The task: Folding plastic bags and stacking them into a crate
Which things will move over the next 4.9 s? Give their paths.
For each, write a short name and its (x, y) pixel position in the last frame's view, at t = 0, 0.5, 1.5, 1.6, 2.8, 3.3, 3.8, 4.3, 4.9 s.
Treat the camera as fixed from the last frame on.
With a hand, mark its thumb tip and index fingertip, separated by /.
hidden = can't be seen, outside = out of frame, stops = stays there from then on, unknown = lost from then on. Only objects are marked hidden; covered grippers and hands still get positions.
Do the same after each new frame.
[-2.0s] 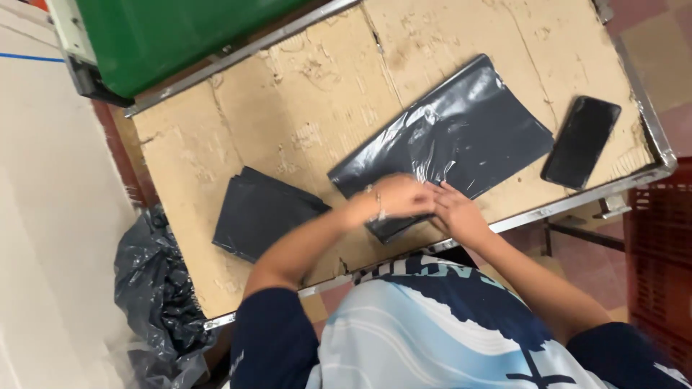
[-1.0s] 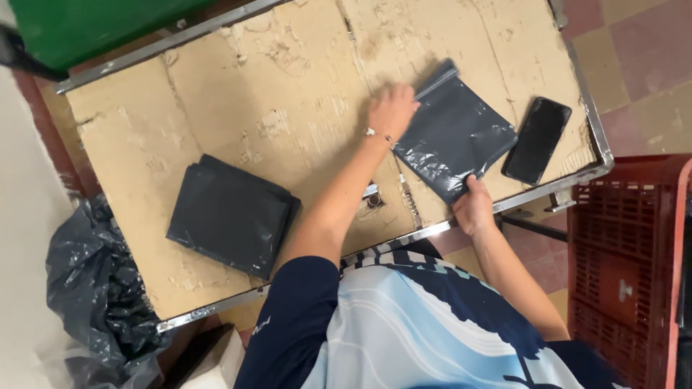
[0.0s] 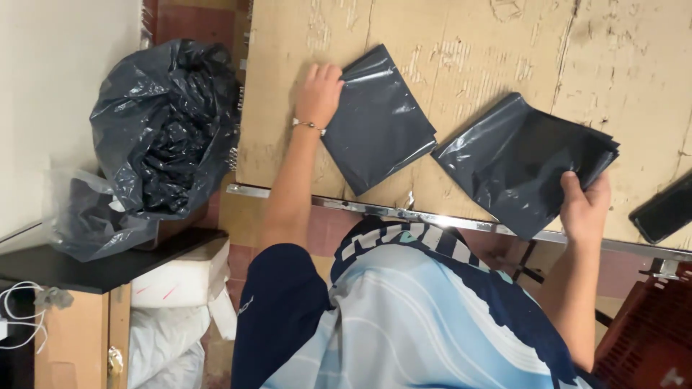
black plastic bag: (524, 162) (435, 107) (388, 113) (408, 124) outside outside hidden hidden hidden
black plastic bag: (376, 119) (345, 133) hidden hidden hidden hidden hidden hidden hidden
left hand: (343, 83)/(339, 78) (330, 94)/(349, 83) (366, 79)/(345, 62) (377, 79)/(362, 67) (601, 191)/(603, 185) (608, 198)/(602, 192) (501, 157)/(506, 152) (407, 72)/(409, 67) outside
right hand: (570, 174)/(575, 161) (468, 120)/(486, 98) (347, 199)/(342, 176) (376, 177)/(374, 145) outside outside outside (627, 100)/(634, 88) outside

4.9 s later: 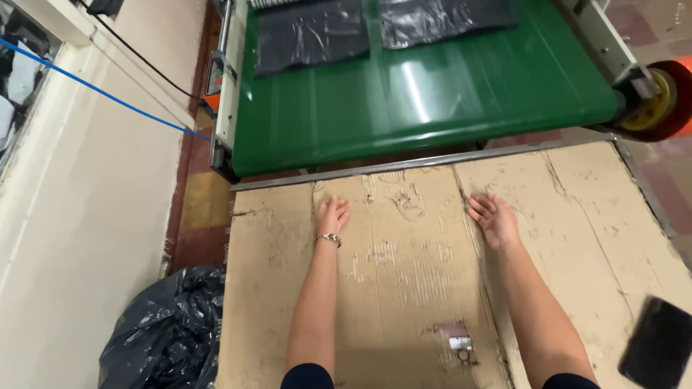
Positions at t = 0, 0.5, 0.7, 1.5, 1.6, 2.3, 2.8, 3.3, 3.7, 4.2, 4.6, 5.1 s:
black plastic bag: (311, 35) (311, 35) (314, 118) outside outside (272, 328) (295, 334) (300, 315) (308, 300) (316, 335) (331, 348) (337, 354)
black plastic bag: (446, 18) (446, 18) (484, 110) (480, 210) stops
left hand: (335, 193)/(334, 197) (300, 181)/(318, 180) (303, 215)/(305, 227) outside outside (270, 358)/(260, 362) (269, 363)/(266, 378) (274, 343)/(256, 342) (345, 308)/(328, 284) (235, 293)/(273, 280) (270, 315)/(252, 305) outside
right hand: (495, 193)/(485, 193) (496, 150)/(472, 157) (492, 188)/(488, 194) outside outside/(426, 382) (410, 314)/(412, 310) (413, 333)/(420, 324) (414, 296)/(425, 287) (367, 213)/(371, 179) (393, 287)/(385, 283) (418, 361)/(402, 353) (422, 381)/(410, 361)

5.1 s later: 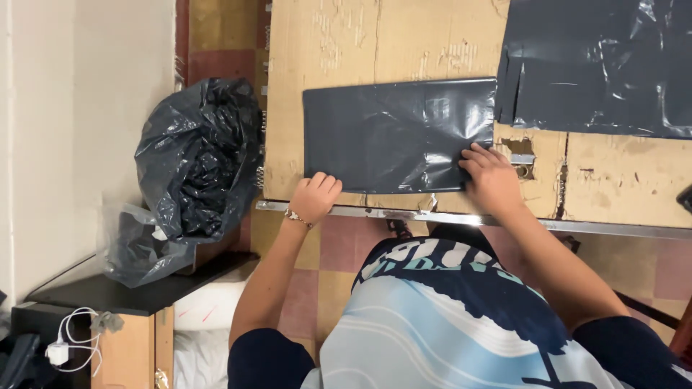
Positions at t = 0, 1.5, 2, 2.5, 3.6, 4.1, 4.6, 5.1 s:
black plastic bag: (398, 136) (393, 120) stops
black plastic bag: (600, 65) outside outside outside (641, 30) (565, 49) (590, 26) (594, 63)
left hand: (341, 191)/(338, 185) (547, 113)/(539, 81) (503, 81)/(511, 72) (561, 133)/(558, 90) outside (482, 22)/(470, 24) (598, 69)/(602, 49) (478, 48)/(471, 49)
right hand: (468, 182)/(461, 164) outside outside outside outside outside outside outside

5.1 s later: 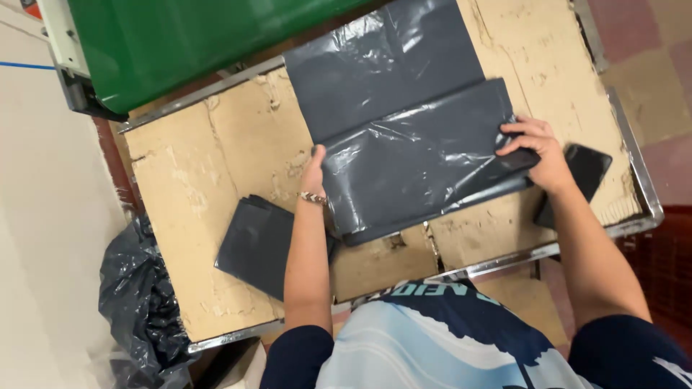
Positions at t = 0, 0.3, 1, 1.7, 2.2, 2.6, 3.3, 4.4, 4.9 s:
black plastic bag: (257, 245) (257, 245) (257, 245) (257, 245) (257, 245) (257, 245) (257, 245) hidden (571, 384)
black plastic bag: (411, 135) (404, 130) (382, 127) (424, 166) (424, 156) (456, 169) (479, 151) (293, 254) (566, 312)
left hand: (319, 147)/(319, 143) (330, 165)/(314, 150) (322, 164)/(314, 156) (320, 166)/(322, 161) (382, 235)/(379, 230) (448, 191)/(441, 199) (433, 143)/(414, 132) (260, 237)/(247, 222) outside
right hand: (514, 156)/(499, 152) (519, 113)/(531, 131) (418, 27)/(454, 11) (529, 182)/(510, 177) (419, 233)/(405, 206) (440, 242)/(440, 232) (510, 187)/(507, 186) (319, 273)/(335, 237) outside

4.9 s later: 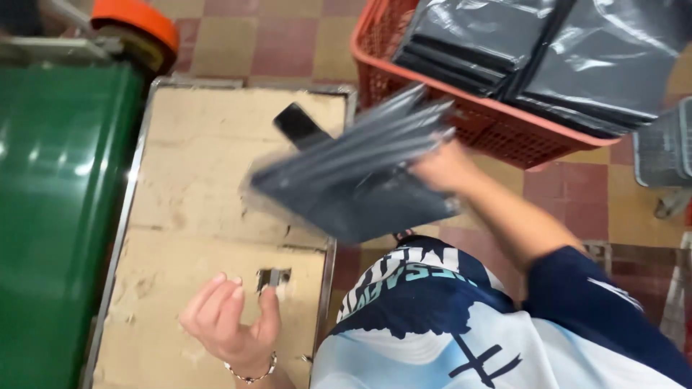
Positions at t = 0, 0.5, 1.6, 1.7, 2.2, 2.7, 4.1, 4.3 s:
black plastic bag: (351, 168) (566, 62) (566, 62) (566, 62) (566, 62) (566, 62) hidden hidden
black plastic bag: hidden hidden hidden hidden hidden hidden (38, 326) (46, 340)
black plastic bag: hidden hidden hidden hidden hidden hidden (75, 200) (92, 199)
black smartphone: (303, 130) (303, 130) (300, 126) (301, 125) (299, 125) (301, 124) (321, 124) (321, 124)
left hand: (266, 284)/(237, 291) (300, 170)/(294, 165) (323, 154)/(284, 137) (324, 155)/(283, 138) (325, 153)/(283, 139) (321, 152)/(286, 140) (79, 372)/(111, 348) (93, 370)/(103, 352)
right hand: (411, 160)/(403, 156) outside (310, 117)/(301, 101) (311, 114)/(301, 101) (306, 110)/(296, 102) (320, 129)/(309, 104) (134, 177)/(147, 184) (139, 185)/(146, 185)

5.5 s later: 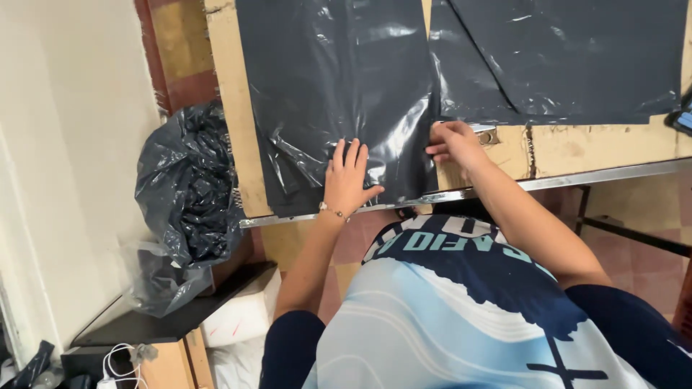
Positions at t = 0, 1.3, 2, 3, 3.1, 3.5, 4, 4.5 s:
black plastic bag: (341, 97) (356, 130) (351, 45) (364, 99) (369, 98) (363, 96) (361, 104) (368, 154)
left hand: (380, 191)/(365, 147) (258, 278)/(270, 247) (239, 49)/(242, 60) (281, 117)/(286, 129) (274, 126)/(278, 137) (311, 87)/(285, 73) (337, 165)/(311, 131) (333, 164)/(346, 169)
right hand: (433, 124)/(440, 129) (498, 178)/(455, 154) outside (433, 77)/(435, 67) (441, 88)/(444, 81) (421, 80)/(404, 71) (396, 78)/(399, 45) (390, 191)/(380, 184)

